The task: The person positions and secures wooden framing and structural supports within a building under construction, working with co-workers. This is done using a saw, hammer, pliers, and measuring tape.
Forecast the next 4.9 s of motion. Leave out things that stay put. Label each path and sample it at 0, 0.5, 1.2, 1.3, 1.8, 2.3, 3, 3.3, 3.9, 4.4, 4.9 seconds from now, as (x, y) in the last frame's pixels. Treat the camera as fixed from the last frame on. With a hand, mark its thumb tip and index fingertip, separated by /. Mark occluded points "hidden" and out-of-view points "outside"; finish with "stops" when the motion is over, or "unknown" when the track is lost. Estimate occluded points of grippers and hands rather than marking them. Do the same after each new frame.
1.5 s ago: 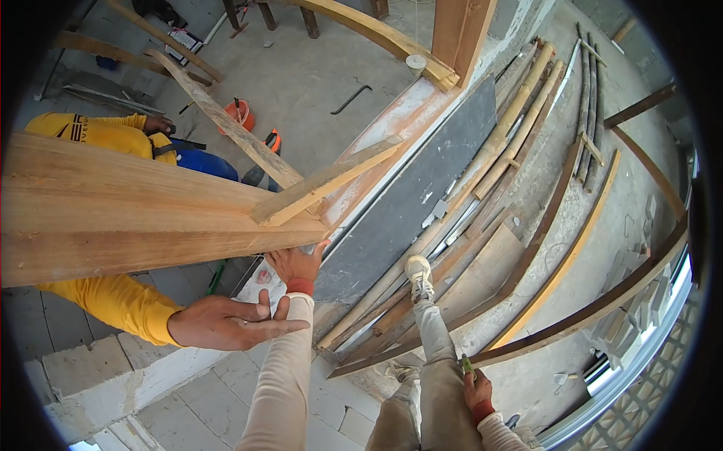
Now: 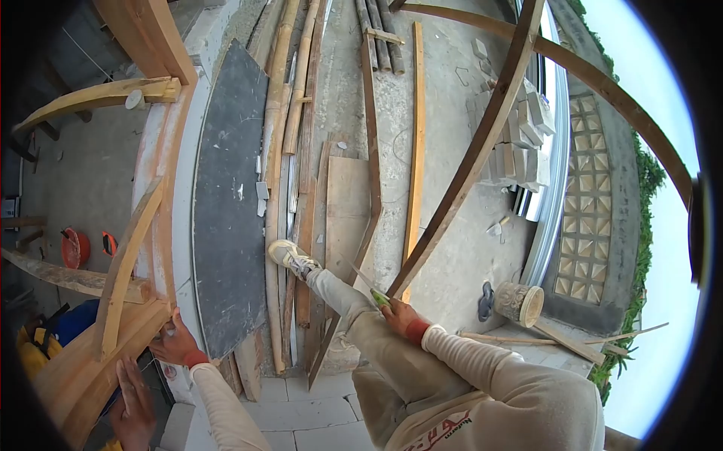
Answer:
hand saw with green handle: (374, 292) (377, 298) (377, 304) (375, 303) (375, 303) (374, 299) (385, 323) (397, 325) (410, 351) (406, 359) (385, 376)
left hand: (177, 308)/(159, 322) (177, 309)/(163, 321) (177, 310)/(161, 320) (178, 310)/(163, 322) (178, 310)/(162, 322) (182, 316)/(169, 323) (353, 430)/(347, 433) outside outside outside outside
right hand: (383, 306)/(390, 307) (383, 313)/(388, 315) (382, 312)/(387, 314) (382, 312)/(388, 314) (382, 311)/(387, 314) (382, 311)/(386, 311) (403, 336)/(406, 327) (415, 335)/(419, 324) (415, 357)/(418, 344) (413, 366)/(416, 352) (406, 378)/(408, 362)

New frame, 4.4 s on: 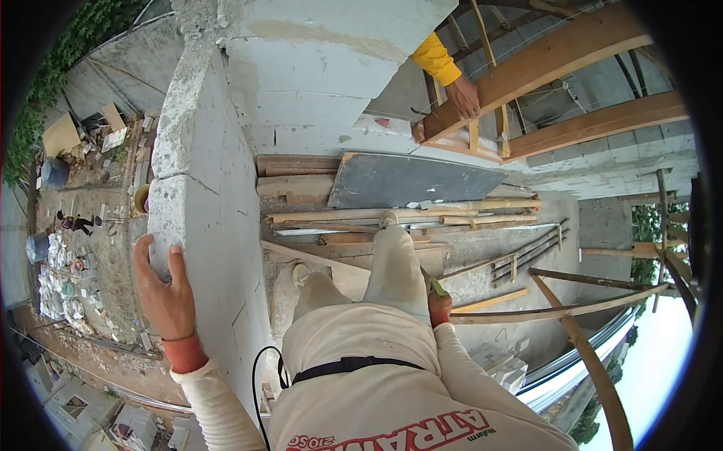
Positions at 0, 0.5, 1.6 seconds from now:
hand saw with green handle: (433, 285) (426, 271) (284, 228)
right hand: (432, 291)/(436, 292) (437, 282)/(440, 283) (276, 232)/(281, 234)

